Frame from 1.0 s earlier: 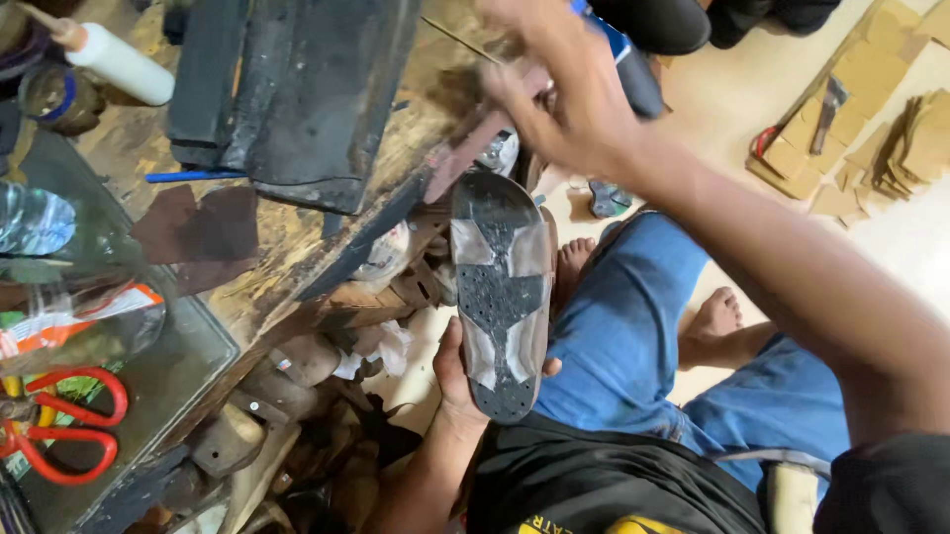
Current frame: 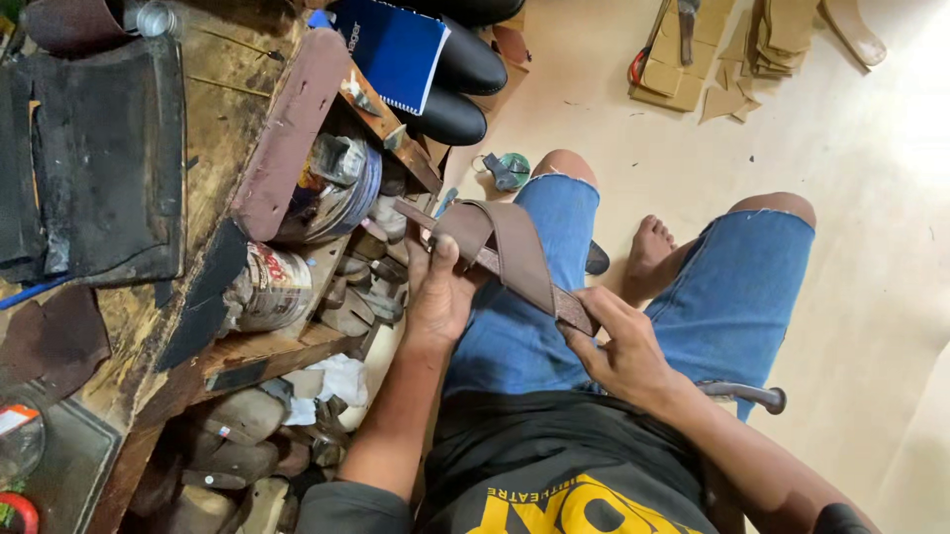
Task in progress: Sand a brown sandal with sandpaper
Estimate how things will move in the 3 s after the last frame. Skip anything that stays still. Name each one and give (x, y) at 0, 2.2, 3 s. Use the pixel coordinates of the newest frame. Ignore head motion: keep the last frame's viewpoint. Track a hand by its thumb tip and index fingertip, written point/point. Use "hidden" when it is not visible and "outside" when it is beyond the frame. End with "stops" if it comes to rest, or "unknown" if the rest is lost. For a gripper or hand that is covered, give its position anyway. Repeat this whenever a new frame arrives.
brown cross-strap sandal: (502, 261) (610, 286) (608, 289)
left hand: (446, 232)/(415, 202) (442, 456)/(431, 466) (481, 484)/(447, 464)
right hand: (563, 324)/(563, 306) (583, 343)/(559, 341) (587, 343)/(573, 330)

